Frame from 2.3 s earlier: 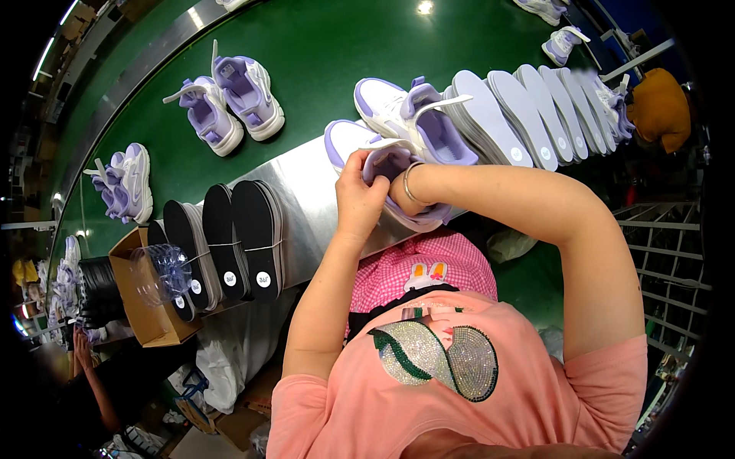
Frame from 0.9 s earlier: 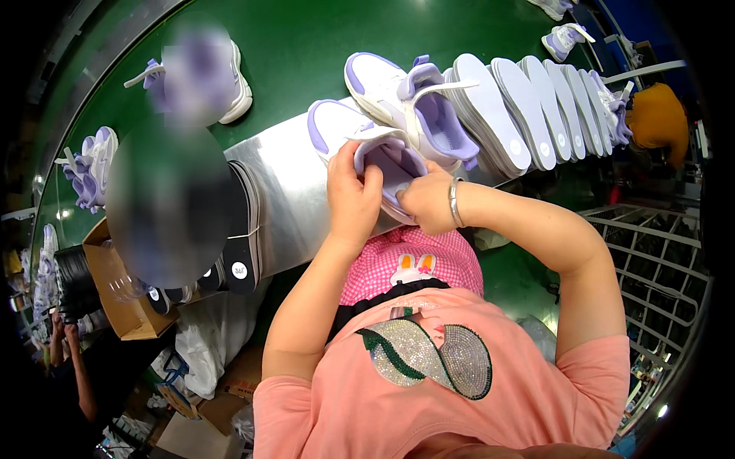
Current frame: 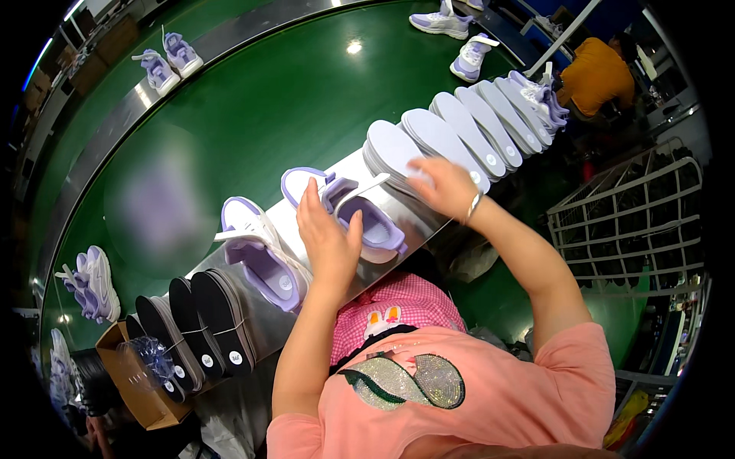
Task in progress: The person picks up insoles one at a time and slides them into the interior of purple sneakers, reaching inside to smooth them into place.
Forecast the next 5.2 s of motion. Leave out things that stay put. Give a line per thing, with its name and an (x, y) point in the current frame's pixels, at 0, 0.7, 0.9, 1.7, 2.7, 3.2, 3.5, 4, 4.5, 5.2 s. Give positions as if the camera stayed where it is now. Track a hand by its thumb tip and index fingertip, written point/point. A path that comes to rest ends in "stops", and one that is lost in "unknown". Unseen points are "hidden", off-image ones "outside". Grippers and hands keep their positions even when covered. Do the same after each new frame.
purple and white sneaker: (345, 215) (350, 227) (348, 231) (338, 231) (344, 231) (343, 235) (336, 242) (342, 245) (342, 234) (342, 237)
pale lavender insole: (442, 143) (457, 173) (425, 246) (354, 231) (360, 238) (363, 241) (355, 253) (358, 255) (359, 251) (359, 246)
left hand: (352, 209)/(314, 177) (324, 201)/(313, 200) (330, 210)/(322, 211) (322, 219)/(308, 215) (326, 219)/(313, 212) (321, 234)/(308, 223) (317, 247)/(305, 234) (320, 250)/(310, 238) (329, 231)/(318, 221) (328, 234)/(318, 223)
right hand: (418, 170)/(421, 155) (444, 170)/(447, 176) (409, 247)/(420, 249) (373, 247)/(376, 241) (373, 250)/(373, 241) (396, 258)/(388, 249) (387, 264)/(378, 253) (387, 273)/(381, 264) (368, 256)/(374, 249) (364, 258)/(377, 252)

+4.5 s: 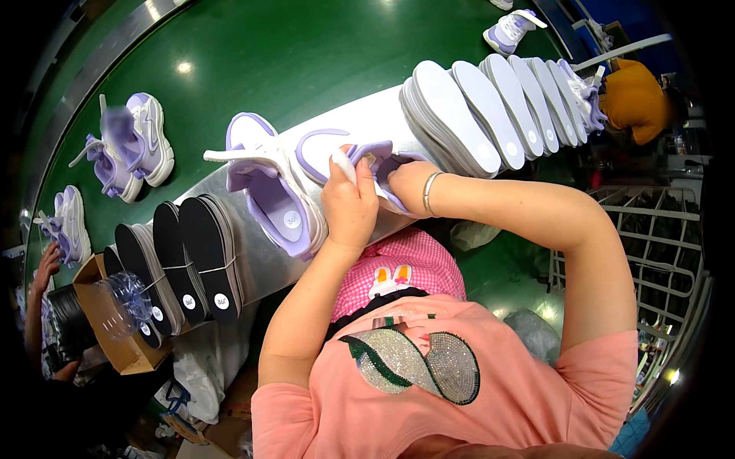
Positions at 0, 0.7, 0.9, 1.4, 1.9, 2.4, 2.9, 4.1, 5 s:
pale lavender insole: (390, 192) (389, 187) (389, 185) (401, 184) (391, 191) (385, 190) (367, 194) (366, 196) (389, 204)
left hand: (364, 163)/(350, 149) (363, 165)/(350, 151) (359, 163)/(345, 148) (360, 164)/(346, 150) (347, 155)/(342, 150) (361, 148)/(347, 138) (355, 136)/(339, 127) (351, 143)/(335, 132) (359, 168)/(346, 156)
right hand: (394, 200)/(400, 194) (391, 202)/(404, 198) (399, 190)/(405, 187) (445, 213)/(441, 211) (417, 220)/(406, 204) (416, 234)/(413, 217) (456, 139)/(446, 111) (485, 129)/(488, 105) (412, 249)/(398, 231)

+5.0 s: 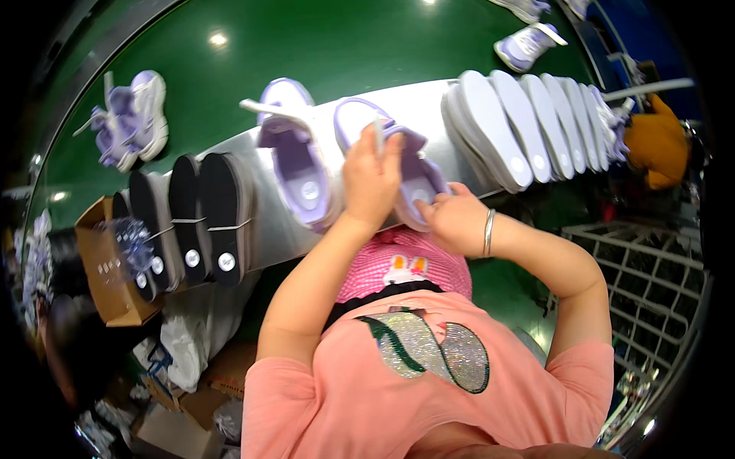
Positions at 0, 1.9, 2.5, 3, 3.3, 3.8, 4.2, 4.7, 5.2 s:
purple and white sneaker: (396, 161) (244, 56) stops
purple and white sneaker: (526, 47) outside (384, 178) (380, 173) (379, 171) (384, 178) (402, 180) (389, 181) (369, 155)
pale lavender insole: (416, 189) (254, 57) stops
pale lavender insole: hidden (501, 127) (501, 127) (501, 127) (501, 127) (510, 128) (521, 183) (436, 204) (416, 178)
left hand: (398, 139)/(386, 126) (359, 128)/(347, 103) (361, 143)/(342, 125) (373, 131)/(375, 129) (359, 123)/(371, 130) (393, 165)/(381, 146) (407, 162)/(399, 146) (402, 176)/(392, 152) (368, 152)/(358, 128)
right hand: (435, 235)/(424, 215) outside (406, 145)/(402, 150) (410, 165)/(402, 147) (388, 145)/(368, 123) (511, 147)/(520, 124) (535, 197)/(541, 185) (472, 206)/(474, 202) (440, 206)/(446, 187)

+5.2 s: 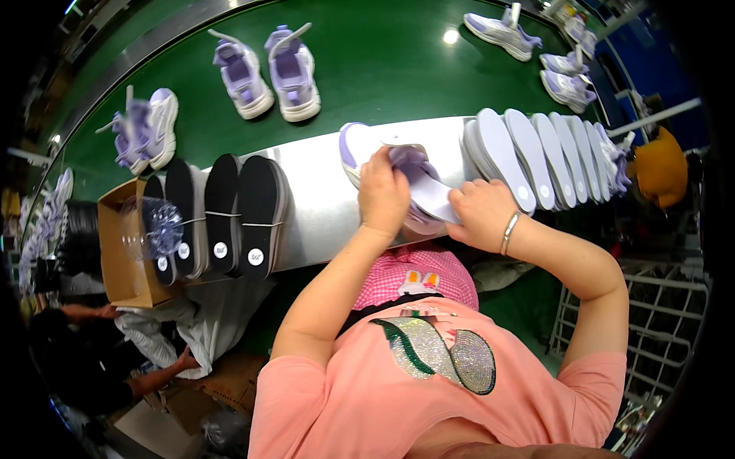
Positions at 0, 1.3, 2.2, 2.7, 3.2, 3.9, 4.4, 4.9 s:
purple and white sneaker: (394, 176) (392, 166) (396, 165) (351, 146) (359, 125) (347, 124) (353, 157) (353, 157)
purple and white sneaker: (502, 33) (502, 33) (502, 33) (502, 33) (495, 13) (460, 40) (464, 144) (455, 162)
pale lavender insole: (434, 195) (411, 187) (419, 191) (362, 180) (357, 173) (349, 161) (355, 181) (355, 181)
pale lavender insole: hidden hidden hidden hidden hidden (563, 118) (535, 142) (537, 163)
left hand: (395, 171)/(388, 149) (395, 166)/(393, 153) (393, 175)/(392, 156) (350, 164)/(322, 132) (362, 163)/(337, 133) (327, 151)/(293, 115) (432, 145)/(408, 114) (426, 135)/(419, 129)
right hand: (452, 224)/(458, 208) (432, 225)/(431, 222) (439, 232)/(434, 227) (450, 96)/(446, 82) (505, 33)/(515, 23) (442, 86)/(452, 89) (517, 153)/(523, 148) (533, 165)/(547, 156)

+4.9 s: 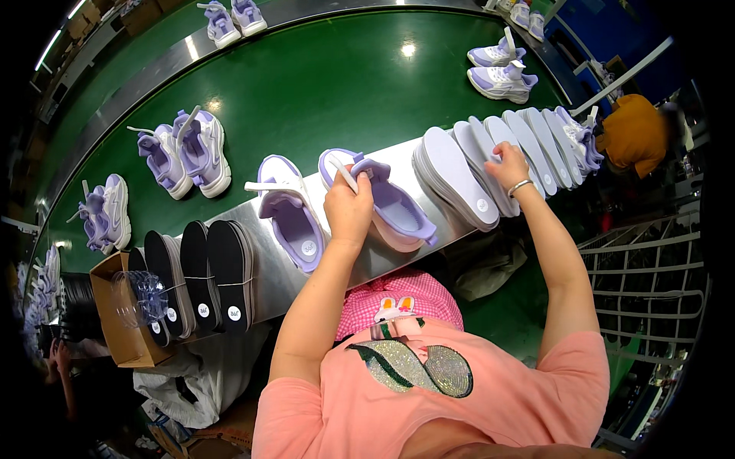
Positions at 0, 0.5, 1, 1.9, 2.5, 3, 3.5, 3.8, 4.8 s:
pale lavender insole: (485, 164) (479, 165) (461, 221) (389, 209) (395, 213) (400, 216) (397, 225) (399, 224) (405, 222)
left hand: (361, 172)/(355, 167) (360, 179)/(352, 172) (366, 181)/(357, 173) (369, 193)/(358, 182) (368, 194)/(356, 179) (368, 193)/(356, 179) (358, 214)/(347, 198) (373, 200)/(362, 187) (374, 192)/(365, 183)
right hand: (483, 167)/(495, 153) (476, 180)/(488, 167) (451, 215)/(454, 225) (398, 227)/(403, 223) (394, 229)/(391, 220) (422, 246)/(424, 235) (408, 197)/(397, 197) (401, 235)/(407, 233) (435, 251)/(427, 246)

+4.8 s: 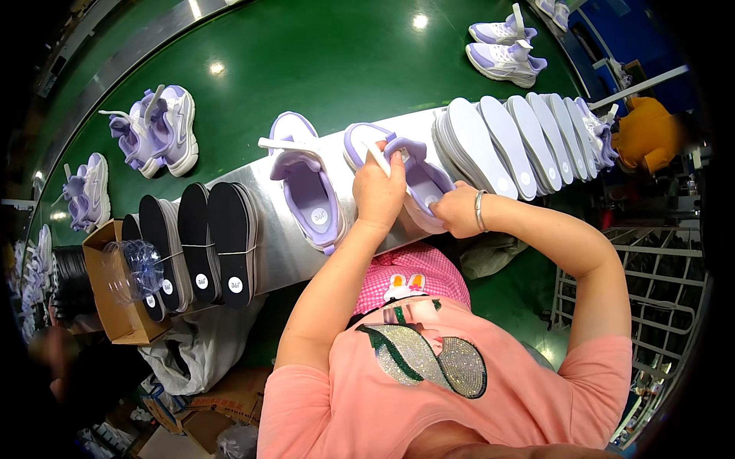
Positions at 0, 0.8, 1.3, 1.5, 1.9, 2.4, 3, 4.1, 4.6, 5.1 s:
purple and white sneaker: (305, 181) (298, 150) (231, 75) (242, 80) stops
purple and white sneaker: (400, 174) (356, 154) (290, 83) (305, 63) stops
purple and white sneaker: (505, 63) (505, 63) (505, 63) (517, 53) (525, 64) (514, 55) (377, 81) (422, 177) (424, 181) (424, 170)
purple and white sneaker: (501, 32) (501, 32) (501, 32) (501, 32) (519, 28) (507, 23) (417, 33) (581, 184) stops
pale lavender insole: (312, 201) (301, 167) (262, 115) (247, 95) (247, 95) (247, 95) (247, 95) hidden hidden hidden
pale lavender insole: (424, 190) (362, 170) (335, 103) (321, 67) (321, 67) (321, 67) hidden hidden hidden hidden
pale lavender insole: (481, 147) (481, 147) (481, 147) (481, 147) (481, 147) (481, 147) (481, 147) (501, 143) (457, 203) (433, 210)
left hand: (397, 154)/(385, 144) (381, 184)/(328, 182) (254, 87)/(243, 86) (356, 129)/(352, 110) (392, 152)/(383, 132) (407, 152)/(400, 130) (424, 169)/(363, 137) (387, 147)/(364, 128) (393, 134)/(382, 129) (391, 132)/(384, 119)
right hand: (454, 224)/(445, 218) (389, 239)/(375, 227) (435, 93)/(429, 78) (542, 62)/(541, 58) (556, 53)/(557, 40) (533, 33)/(528, 25) (437, 64)/(436, 58) (478, 147)/(488, 129) (458, 216)/(456, 199) (369, 161)/(374, 151)

